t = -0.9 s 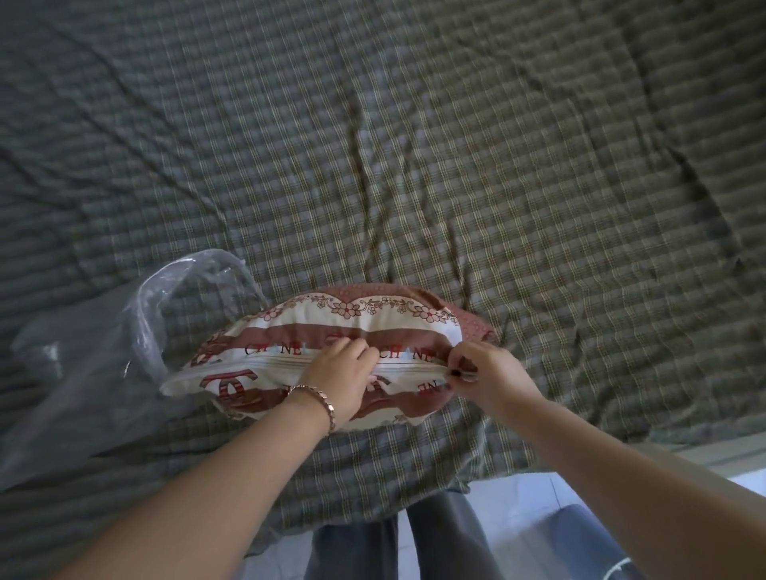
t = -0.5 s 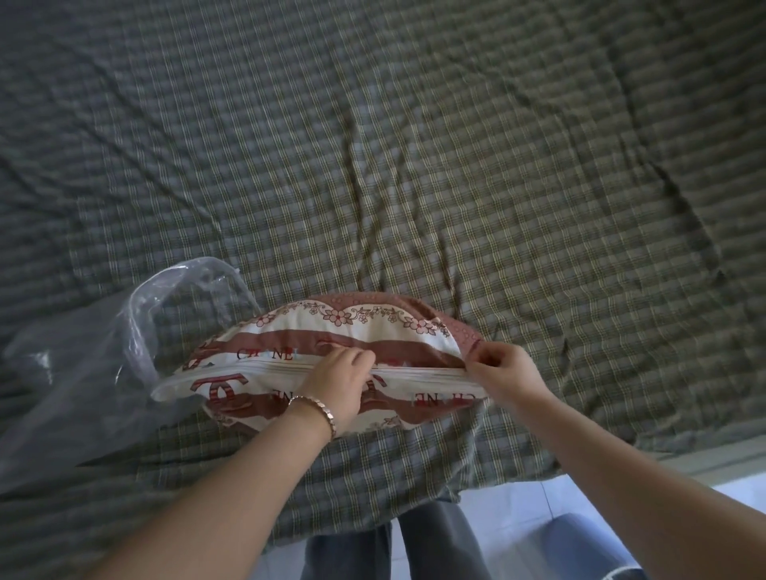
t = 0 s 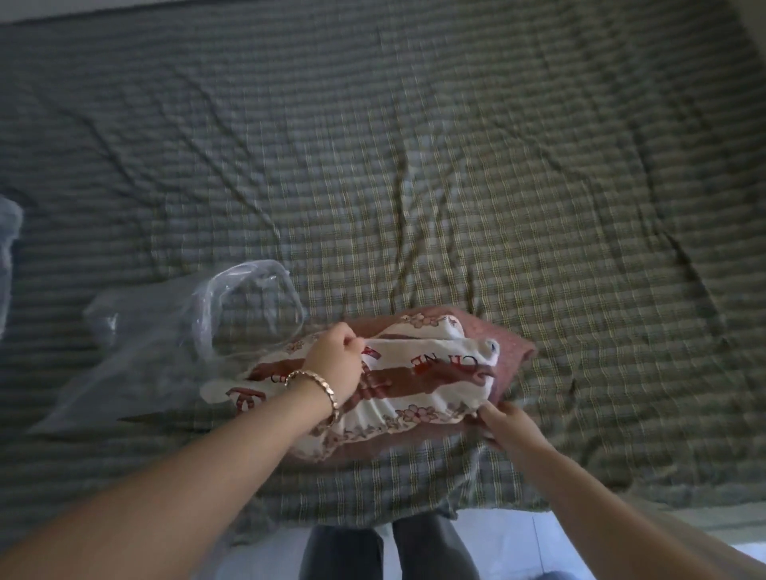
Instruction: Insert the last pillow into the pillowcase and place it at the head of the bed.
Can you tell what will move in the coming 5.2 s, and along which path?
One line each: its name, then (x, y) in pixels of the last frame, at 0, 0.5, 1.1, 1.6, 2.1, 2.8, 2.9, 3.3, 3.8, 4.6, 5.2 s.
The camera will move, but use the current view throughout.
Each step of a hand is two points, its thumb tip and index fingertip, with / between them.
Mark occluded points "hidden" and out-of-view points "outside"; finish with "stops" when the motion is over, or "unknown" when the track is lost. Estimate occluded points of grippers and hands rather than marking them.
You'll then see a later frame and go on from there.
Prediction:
pillow in red floral pillowcase: (377, 383) outside hidden hidden outside outside outside outside hidden hidden hidden
clear plastic bag: (168, 341) (168, 341) (168, 341) (168, 341) (168, 341) (168, 341) (168, 341) (176, 334) (233, 350) (374, 440) outside
left hand: (357, 332)/(362, 352) outside unknown
right hand: (470, 404)/(462, 408) (103, 497)/(127, 521) unknown

